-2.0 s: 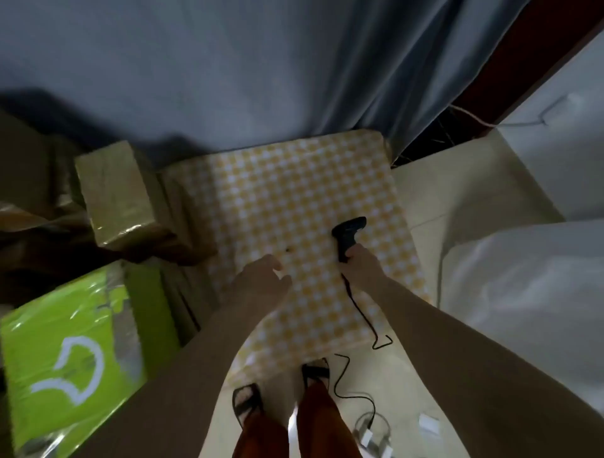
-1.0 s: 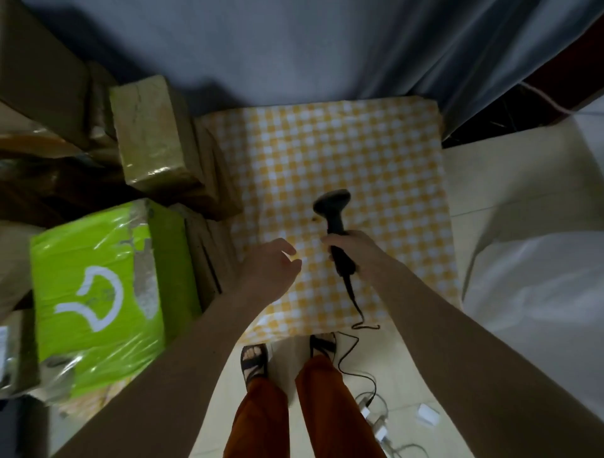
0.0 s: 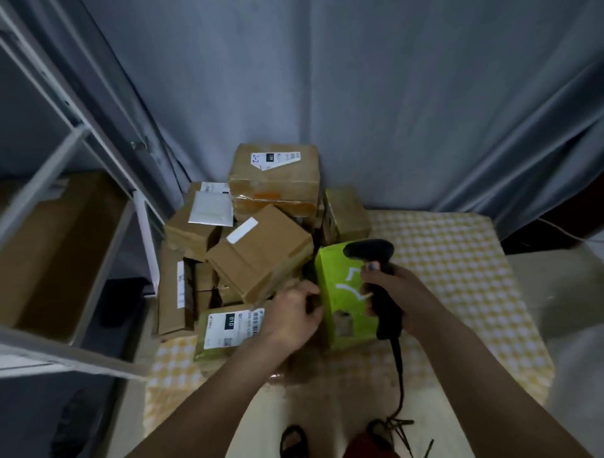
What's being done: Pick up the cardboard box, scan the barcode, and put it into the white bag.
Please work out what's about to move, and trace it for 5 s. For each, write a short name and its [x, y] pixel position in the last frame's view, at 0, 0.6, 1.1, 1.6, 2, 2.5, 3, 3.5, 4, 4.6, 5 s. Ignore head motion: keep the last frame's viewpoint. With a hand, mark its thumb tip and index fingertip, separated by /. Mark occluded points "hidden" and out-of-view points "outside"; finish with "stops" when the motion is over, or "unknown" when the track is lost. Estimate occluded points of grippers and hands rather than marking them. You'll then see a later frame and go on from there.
black barcode scanner: [379, 279] [313, 264] [325, 278] [309, 273] [297, 280] [305, 281] [300, 276] [288, 276] [312, 272] [307, 278] [306, 254]
cardboard box with white label: [261, 253] [264, 250] [261, 251] [259, 271] [255, 283] [241, 280] [248, 282] [258, 289] [264, 305] [262, 298] [259, 256]
left hand: [320, 305]/[319, 289] [263, 298]/[234, 228] [258, 285]/[229, 232] [237, 296]/[242, 289] [260, 296]/[233, 277] [259, 291]/[217, 251] [215, 295]/[228, 288] [285, 290]/[228, 272] [254, 305]/[256, 273] [261, 344]/[237, 271] [255, 297]/[233, 228]
right hand: [358, 274]/[361, 276] [292, 272]/[295, 265] [305, 281]/[306, 270] [291, 275]/[294, 266] [279, 288]/[281, 278] [286, 283]/[289, 274] [286, 275]/[287, 267] [274, 283]/[269, 274] [297, 278]/[299, 270] [292, 284]/[291, 275] [295, 266]/[300, 267]

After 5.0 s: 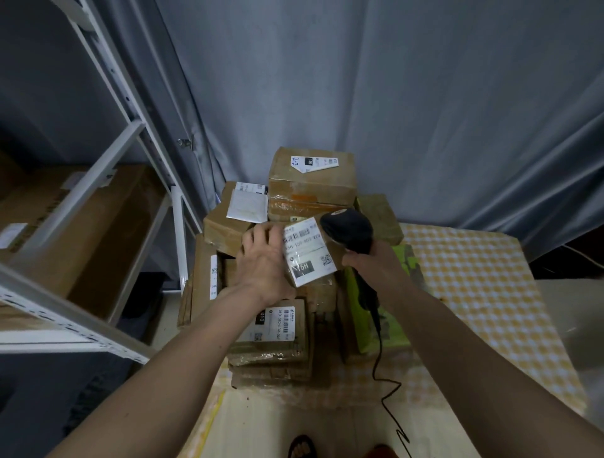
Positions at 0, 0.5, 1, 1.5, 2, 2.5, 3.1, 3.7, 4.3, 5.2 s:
black barcode scanner: [357, 250] [351, 259] [348, 259] [353, 259] [485, 246] outside outside outside outside outside
cardboard box with white label: [300, 253] [305, 239] [306, 239] [308, 235] [421, 196] outside outside outside outside outside
left hand: [300, 290]/[283, 222] [304, 269]/[277, 210] [302, 268]/[277, 210] [306, 266]/[279, 205] [394, 213]/[383, 213] [575, 249]/[532, 261] outside outside outside outside
right hand: [344, 261]/[350, 262] [335, 263]/[338, 268] [334, 264]/[340, 269] [336, 264]/[335, 265] [458, 239]/[470, 245] outside outside outside outside outside

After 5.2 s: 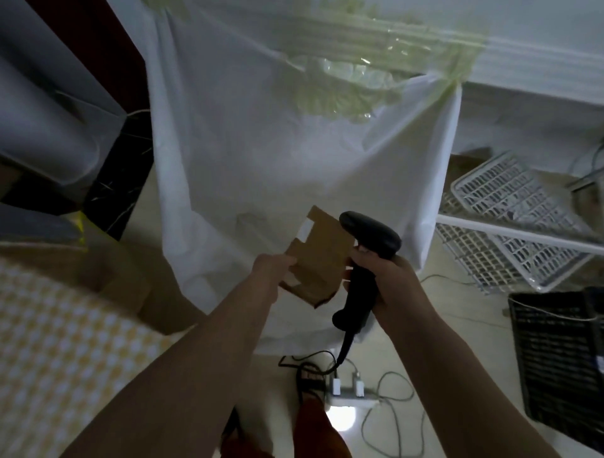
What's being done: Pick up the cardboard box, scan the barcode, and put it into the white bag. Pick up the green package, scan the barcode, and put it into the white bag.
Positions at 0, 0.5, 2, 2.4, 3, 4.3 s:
black barcode scanner: [364, 263] [322, 269] hidden hidden hidden hidden
cardboard box with white label: [316, 257] [298, 281] stops
left hand: [298, 261]/[293, 262] [268, 257]/[271, 251] unknown
right hand: [348, 256]/[349, 252] [300, 267]/[302, 264] unknown

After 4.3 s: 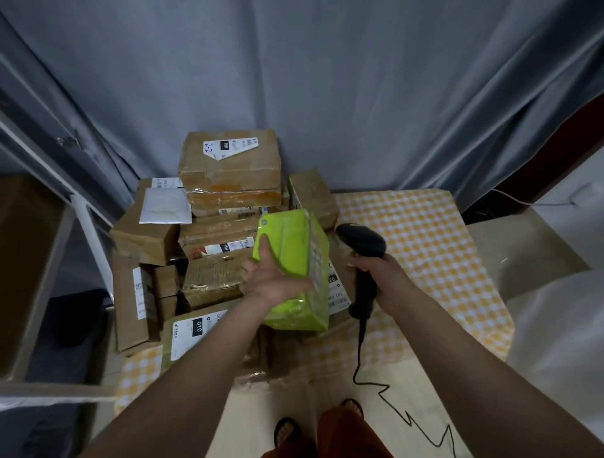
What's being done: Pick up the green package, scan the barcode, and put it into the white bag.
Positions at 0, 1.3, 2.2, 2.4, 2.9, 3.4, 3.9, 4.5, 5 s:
black barcode scanner: [363, 263] [312, 265] [364, 251] [407, 262] outside outside outside outside outside
green package: [293, 269] [219, 214] [280, 239] [340, 248] [528, 279] outside outside outside outside
left hand: [314, 285]/[263, 236] [228, 252]/[202, 220] [257, 245]/[263, 246] [315, 238]/[319, 249] [518, 272]/[486, 271] outside outside outside outside
right hand: [345, 263]/[347, 260] [300, 275]/[307, 280] [342, 252]/[348, 247] [384, 261]/[388, 245] [589, 299]/[597, 285] outside outside outside outside

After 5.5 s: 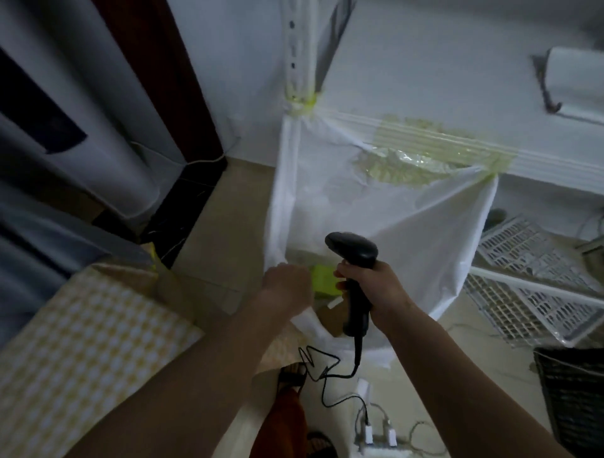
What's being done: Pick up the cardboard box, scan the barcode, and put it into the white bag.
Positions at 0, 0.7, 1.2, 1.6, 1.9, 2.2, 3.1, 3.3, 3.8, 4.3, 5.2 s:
black barcode scanner: [356, 274] outside outside outside outside outside outside outside outside hidden hidden
left hand: [307, 283]/[301, 277] outside outside outside outside outside outside outside unknown
right hand: [338, 270]/[338, 268] outside outside outside outside outside outside outside outside unknown

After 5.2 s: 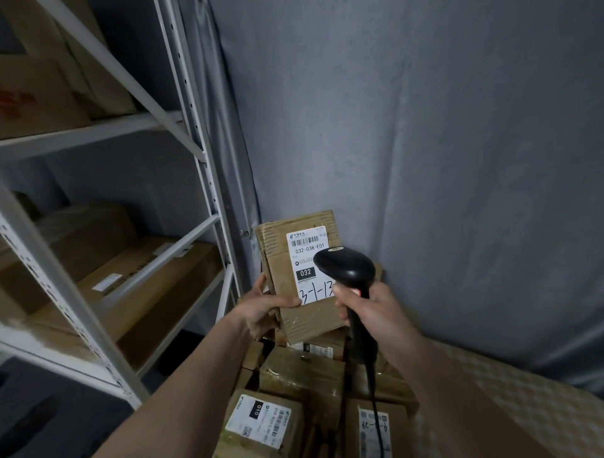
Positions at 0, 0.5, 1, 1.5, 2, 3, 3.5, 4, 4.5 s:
black barcode scanner: [353, 291] [356, 288] [356, 292] [412, 320] [521, 424] hidden hidden hidden hidden
cardboard box marked 3-1-13: [302, 275] [306, 276] [309, 280] [359, 302] [457, 371] hidden hidden hidden hidden
left hand: [302, 310]/[286, 272] [304, 310]/[288, 273] [304, 312]/[290, 277] [346, 303]/[343, 315] [446, 400]/[419, 366] unknown
right hand: [331, 287]/[333, 291] [335, 285]/[337, 286] [336, 287]/[338, 288] [390, 312]/[392, 312] [493, 397]/[499, 396] unknown

